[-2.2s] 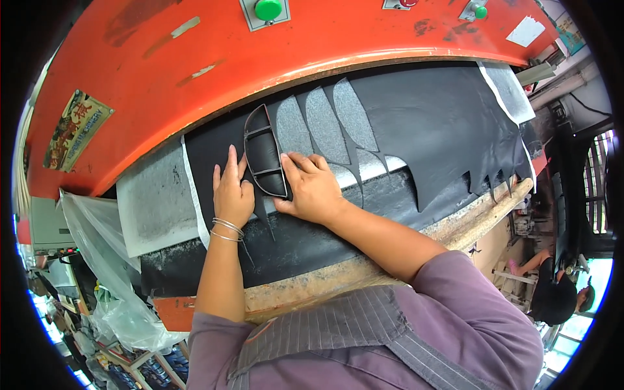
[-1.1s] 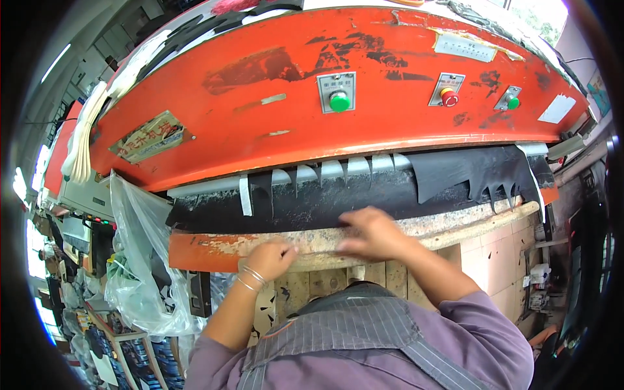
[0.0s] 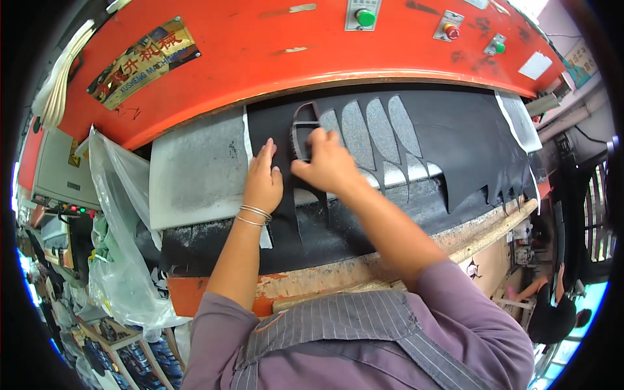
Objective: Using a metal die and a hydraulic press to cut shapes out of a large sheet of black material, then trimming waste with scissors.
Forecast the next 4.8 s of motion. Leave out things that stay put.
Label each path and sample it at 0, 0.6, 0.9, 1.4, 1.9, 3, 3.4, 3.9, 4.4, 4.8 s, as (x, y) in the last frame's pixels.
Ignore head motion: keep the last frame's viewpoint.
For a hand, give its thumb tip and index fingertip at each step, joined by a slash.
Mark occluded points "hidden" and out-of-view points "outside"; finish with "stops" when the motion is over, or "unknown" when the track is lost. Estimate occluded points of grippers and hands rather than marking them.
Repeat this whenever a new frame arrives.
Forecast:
curved metal cutting die: (305, 132) (299, 150) (298, 147) hidden hidden (301, 217) (300, 198) (289, 195) (282, 194) (283, 192)
large black sheet: (444, 141) (444, 141) (444, 141) (444, 141) (444, 141) (444, 141) (479, 169) (480, 218) (477, 191) (490, 178)
left hand: (276, 171)/(270, 141) (274, 179)/(274, 144) (274, 164)/(268, 134) (489, 104)/(457, 115) (338, 274)/(330, 272) (277, 186)/(270, 194) (277, 175)/(265, 178) (261, 218)/(258, 194) (261, 164)/(262, 152) (255, 215)/(262, 189)
right hand: (302, 163)/(322, 142) (308, 195)/(322, 160) (324, 177)/(349, 132) (562, 91)/(561, 105) (487, 150)/(490, 131) (309, 269)/(323, 260) (301, 259)/(309, 248) (289, 251)/(294, 238) (286, 258)/(287, 234) (288, 252)/(290, 220)

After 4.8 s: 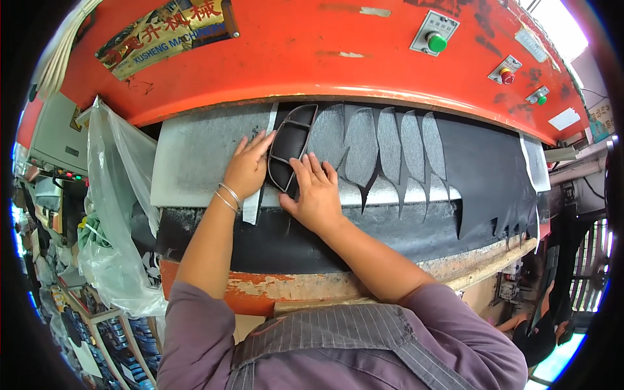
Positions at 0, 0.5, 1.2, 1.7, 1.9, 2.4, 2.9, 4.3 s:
curved metal cutting die: (291, 146) (282, 148) hidden hidden hidden hidden (294, 140) (399, 287)
left hand: (261, 157)/(275, 133) (259, 149)/(270, 128) (447, 63)/(437, 72) (446, 77)/(437, 85) (448, 86)/(435, 94) (325, 240)/(316, 241) (320, 305)/(309, 310) (223, 209)/(198, 193)
right hand: (285, 196)/(295, 160) (283, 185)/(291, 148) (544, 85)/(553, 100) (529, 85)/(539, 103) (534, 90)/(538, 105) (361, 149)/(359, 131) (258, 157)/(294, 146) (483, 239)/(482, 216)

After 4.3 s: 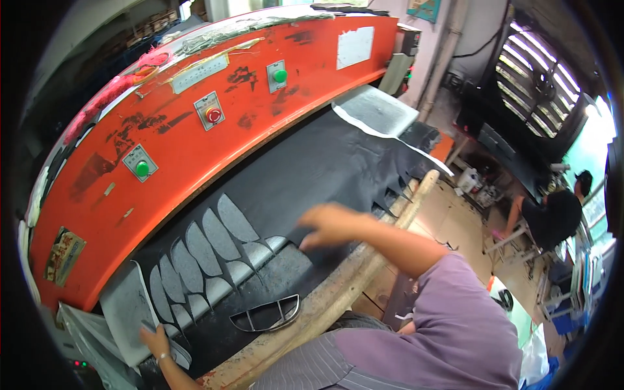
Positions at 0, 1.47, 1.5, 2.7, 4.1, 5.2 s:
curved metal cutting die: (265, 316) (265, 316) (265, 316) (267, 324) (161, 272) hidden
large black sheet: (293, 185) (319, 202) (321, 203) (269, 211) (258, 198) (258, 198)
stack of black cut pieces: hidden hidden hidden (186, 341) (207, 345) (202, 279)
left hand: (159, 325)/(142, 324) (183, 379)/(174, 378) (188, 380)/(179, 378) (194, 341)/(179, 330) (223, 357)/(219, 341) (212, 281)/(197, 273)
right hand: (309, 244)/(304, 222) (435, 169)/(440, 168) (438, 172)/(443, 170) (292, 335)/(269, 308) (194, 295)/(176, 267) (243, 243)/(235, 222)

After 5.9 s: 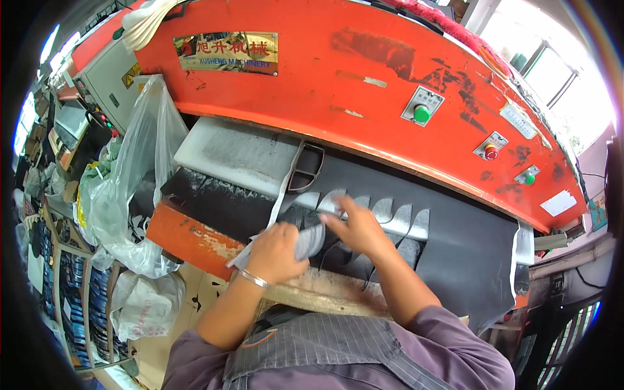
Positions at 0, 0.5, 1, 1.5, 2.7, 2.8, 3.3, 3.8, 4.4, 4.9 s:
curved metal cutting die: (306, 168) (329, 181) (325, 188) hidden (333, 161) (333, 161) (354, 189) (355, 197) hidden hidden
stack of black cut pieces: (293, 246) (272, 219) (285, 225) (335, 155) (318, 264) (314, 253) (294, 214) (324, 220) (383, 138) (381, 193)
left hand: (304, 262)/(292, 237) (283, 235)/(281, 213) (307, 220)/(305, 193) (350, 166)/(340, 147) (316, 276)/(303, 257) (312, 264)/(299, 246) (304, 231)/(302, 211) (337, 218)/(341, 203) (395, 150)/(385, 137) (380, 212)/(370, 189)
right hand: (320, 223)/(335, 203) (317, 190)/(339, 176) (323, 225)/(333, 199) (482, 172)/(493, 165) (335, 287)/(338, 274) (335, 256)/(343, 244) (344, 197)/(365, 183) (352, 238)/(362, 208) (517, 165)/(525, 159) (460, 191)/(470, 179)

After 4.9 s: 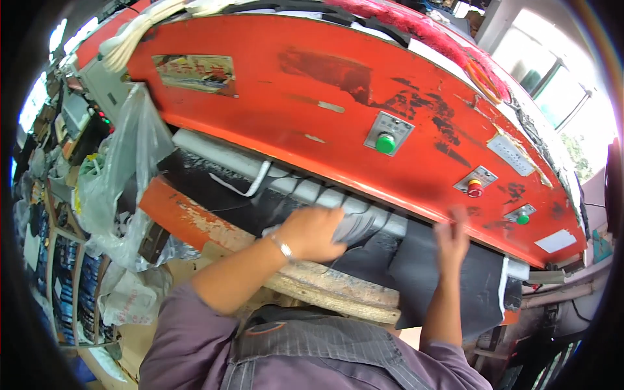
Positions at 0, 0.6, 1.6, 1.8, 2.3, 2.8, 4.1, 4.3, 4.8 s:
curved metal cutting die: hidden hidden (346, 219) (347, 218) (368, 214) hidden (384, 240) (385, 244) (389, 238)
stack of black cut pieces: (346, 227) (310, 283) (315, 241) (314, 236) (374, 166) (342, 288) (342, 264) (346, 265) (352, 206)
left hand: (342, 247)/(335, 222) (315, 299)/(306, 278) (325, 239)/(327, 225) (324, 241)/(328, 231) (388, 172)/(379, 153) (342, 306)/(332, 283) (358, 259)/(357, 248) (362, 265)/(364, 255) (368, 215)/(362, 212)
right hand: (440, 232)/(456, 218) (326, 311)/(331, 296) (336, 256)/(353, 224) (338, 255)/(351, 226) (528, 188)/(536, 190) (388, 321)/(393, 297) (370, 269)/(388, 242) (374, 287)/(386, 254) (470, 224)/(479, 202)

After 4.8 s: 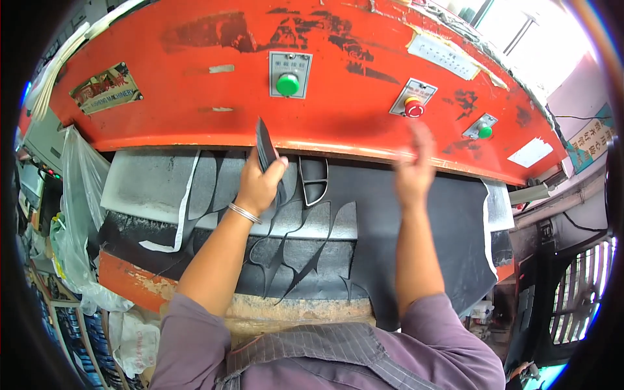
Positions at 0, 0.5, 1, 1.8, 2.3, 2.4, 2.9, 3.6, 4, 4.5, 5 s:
curved metal cutting die: (313, 179) hidden hidden (302, 246) (362, 203) (353, 201) (359, 200) hidden hidden (366, 194) (386, 198)
stack of black cut pieces: (267, 156) (306, 190) (304, 292) (270, 267) (313, 245) (324, 244) (326, 236) (330, 177) (342, 306) (302, 323) (334, 251)
left hand: (284, 162)/(281, 159) (312, 208)/(296, 190) (307, 308)/(290, 294) (264, 235)/(287, 234) (327, 232)/(321, 215) (332, 226)/(326, 208) (339, 229)/(335, 200) (344, 175)/(320, 144) (351, 313)/(336, 295) (323, 335)/(319, 312) (340, 241)/(341, 224)
right hand: (403, 154)/(416, 128) (418, 186)/(434, 164) (322, 311)/(324, 298) (311, 278)/(319, 239) (345, 216)/(357, 192) (344, 219)/(356, 192) (356, 238)/(361, 200) (472, 153)/(492, 135) (369, 307)/(366, 296) (345, 234)/(361, 206) (371, 228)/(387, 200)

